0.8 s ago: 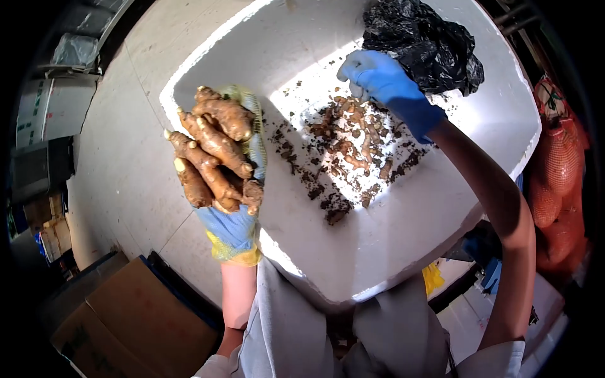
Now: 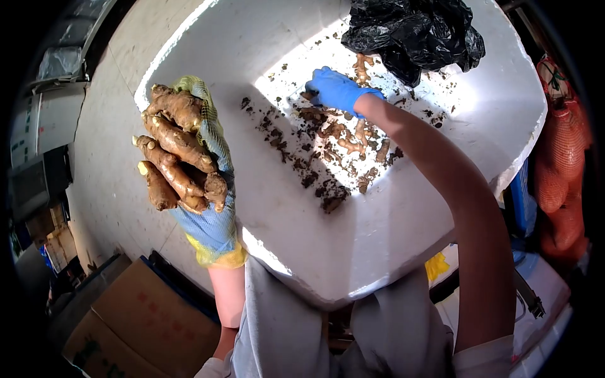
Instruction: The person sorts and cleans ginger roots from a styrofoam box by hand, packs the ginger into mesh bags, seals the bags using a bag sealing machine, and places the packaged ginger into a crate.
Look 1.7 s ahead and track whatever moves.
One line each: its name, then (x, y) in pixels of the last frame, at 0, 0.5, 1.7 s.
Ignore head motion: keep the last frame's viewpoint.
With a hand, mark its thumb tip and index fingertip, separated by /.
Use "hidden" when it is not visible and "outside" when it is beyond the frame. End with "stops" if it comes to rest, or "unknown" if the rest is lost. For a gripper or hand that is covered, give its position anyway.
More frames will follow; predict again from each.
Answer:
small ginger piece: (361, 68) (362, 66) (373, 69)
left hand: (209, 160)/(167, 139) (206, 152)/(171, 132) (196, 166)/(155, 147)
right hand: (318, 96)/(312, 91) (371, 53)/(373, 61) (366, 113)/(365, 115)

